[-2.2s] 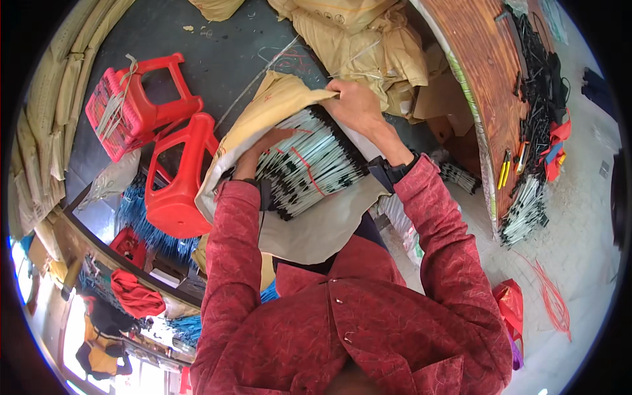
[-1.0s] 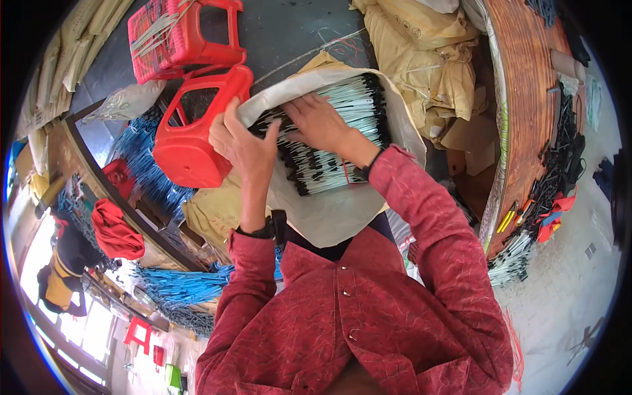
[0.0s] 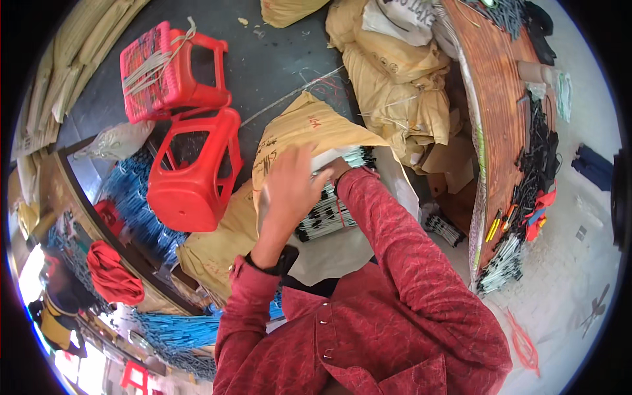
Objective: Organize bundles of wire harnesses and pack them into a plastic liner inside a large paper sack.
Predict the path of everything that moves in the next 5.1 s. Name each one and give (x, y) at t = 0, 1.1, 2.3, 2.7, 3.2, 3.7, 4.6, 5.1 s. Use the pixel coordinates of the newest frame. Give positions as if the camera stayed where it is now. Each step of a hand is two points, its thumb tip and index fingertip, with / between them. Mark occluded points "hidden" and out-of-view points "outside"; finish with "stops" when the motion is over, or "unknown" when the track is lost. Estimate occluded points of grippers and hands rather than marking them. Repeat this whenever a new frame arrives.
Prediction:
large tan paper sack with white lining: (331, 178) (324, 189) (324, 189) (324, 189) (324, 189) (329, 188) (328, 190) (334, 179)
red-tied bundle of white, black-tipped harnesses: (336, 163) (304, 151) (306, 167) (335, 214) (322, 187) (317, 178) (317, 152) (310, 152)
left hand: (325, 163)/(313, 160) (313, 197)/(309, 188) (320, 206)/(317, 195) (323, 240)/(320, 227) (315, 178)/(313, 158) (298, 165)/(289, 131) (300, 141)/(299, 137) (323, 177)/(323, 175)
right hand: (308, 160)/(308, 141) (335, 141)/(312, 121) (331, 166)/(316, 150) (361, 237)/(357, 210) (340, 194)/(316, 193) (317, 191)/(307, 187) (311, 159)/(305, 136) (313, 146)/(306, 126)

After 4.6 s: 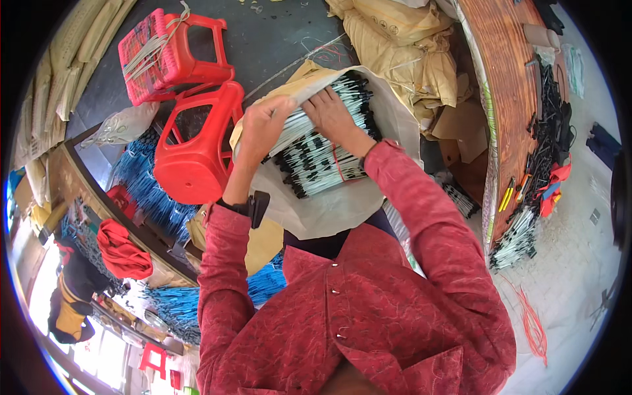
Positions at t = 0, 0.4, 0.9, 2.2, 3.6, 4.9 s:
large tan paper sack with white lining: (328, 150) (334, 139) (323, 136) stops
red-tied bundle of white, black-tipped harnesses: (316, 114) (310, 115) (304, 117) (298, 120) (299, 100) (320, 123)
left hand: (292, 100)/(292, 97) (317, 134)/(318, 132) (300, 140)/(296, 129) (342, 120)/(333, 115) (308, 107)/(295, 78) (333, 113)/(326, 94)
right hand: (310, 121)/(302, 98) (315, 110)/(306, 91) (319, 116)/(305, 100) (305, 112)/(287, 100) (314, 103)/(293, 83) (336, 105)/(339, 96)

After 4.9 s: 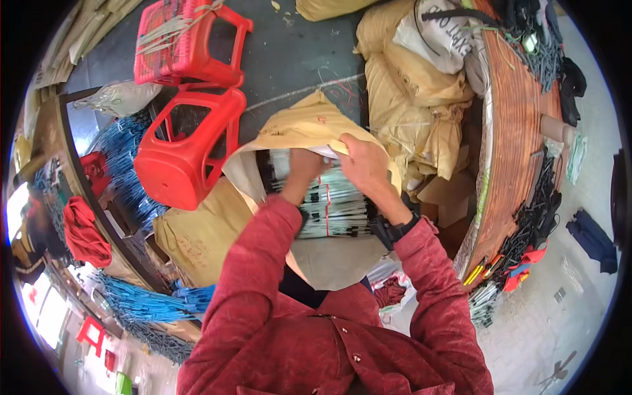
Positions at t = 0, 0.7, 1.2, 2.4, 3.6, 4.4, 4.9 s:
large tan paper sack with white lining: (316, 183) (320, 190) (310, 191) (301, 173) (307, 166) (313, 171) (313, 161)
left hand: (327, 159)/(327, 137) (306, 193)/(295, 177) (287, 177)/(280, 152) (311, 196)/(310, 193) (314, 193)/(314, 185) (238, 159)/(234, 150) (264, 176)/(262, 172)
right hand: (335, 158)/(341, 150) (256, 183)/(258, 178) (263, 202)/(261, 181) (337, 176)/(332, 174) (382, 173)/(395, 160) (269, 120)/(273, 112) (267, 126)/(270, 117)

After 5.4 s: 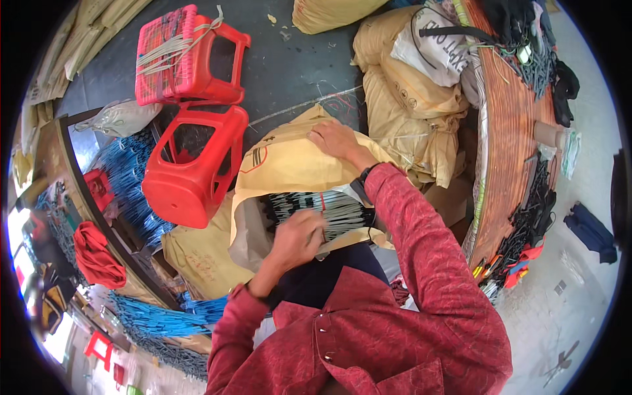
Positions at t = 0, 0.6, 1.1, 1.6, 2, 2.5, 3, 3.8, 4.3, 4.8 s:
large tan paper sack with white lining: (311, 183) (316, 183) (310, 184) (317, 187) (319, 181) (321, 196) (319, 200) (310, 202) (310, 202) (319, 196)
red-tied bundle of white, black-tipped harnesses: hidden hidden hidden (360, 176) (340, 182) (323, 188) (352, 199) (306, 191) (299, 185) hidden
left hand: (311, 225)/(315, 214) (315, 208)/(314, 194) (318, 209)/(317, 194) (353, 159)/(352, 146) (313, 153)/(312, 138) (317, 161)/(319, 143) (322, 186)/(319, 154) (288, 193)/(283, 162) (295, 184)/(278, 152) (293, 184)/(284, 154)
right hand: (311, 135)/(314, 132) (305, 145)/(309, 140) (351, 182)/(346, 146) (362, 147)/(363, 141) (343, 160)/(348, 155) (369, 174)/(367, 165) (386, 190)/(393, 182) (327, 213)/(329, 204) (280, 165)/(271, 154) (267, 175)/(267, 165)

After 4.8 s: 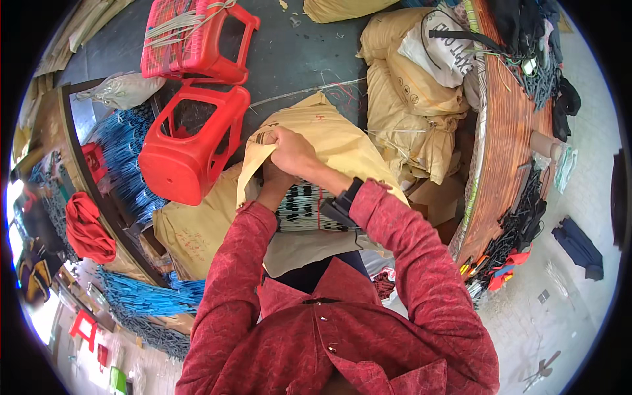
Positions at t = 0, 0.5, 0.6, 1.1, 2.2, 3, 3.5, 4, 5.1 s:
large tan paper sack with white lining: (321, 178) (322, 177) (326, 179) (324, 199) (309, 202) (339, 195) (336, 168) (329, 172) (325, 161)
left hand: (294, 165)/(287, 135) (279, 169)/(270, 140) (281, 171)/(272, 142) unknown
right hand: (272, 152)/(272, 143) (273, 176)/(270, 166) (280, 180)/(274, 170) (288, 184)/(284, 163) (367, 201)/(375, 206) (400, 208)/(409, 210) (348, 108)/(354, 86) (334, 157)/(331, 152) (327, 185)/(339, 156)

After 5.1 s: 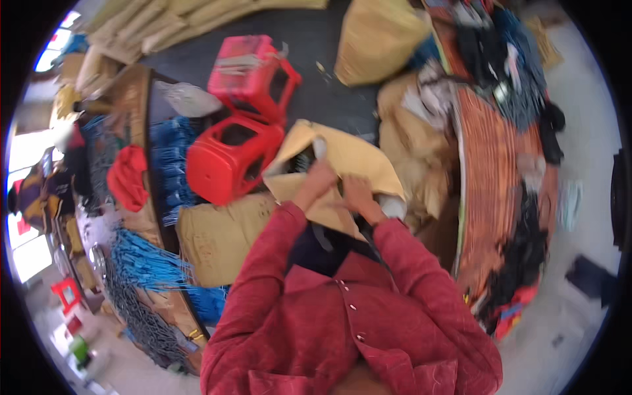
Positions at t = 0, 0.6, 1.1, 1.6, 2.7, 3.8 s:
large tan paper sack with white lining: (334, 178) (343, 187) (335, 181) (334, 182) (334, 179) (330, 177)
yellow-handled pliers: (461, 307) (461, 307) (461, 307) (461, 307) (461, 307) (445, 309)
left hand: (334, 177)/(334, 174) (333, 187)/(332, 188) (328, 182)/(337, 172) (327, 184)/(334, 174) (320, 174)/(322, 167) (321, 176)/(323, 167)
right hand: (334, 201)/(346, 179) (345, 190)/(346, 190) (348, 186)/(346, 187) (345, 186)/(344, 185) (414, 284)/(413, 280) (448, 302)/(442, 302)

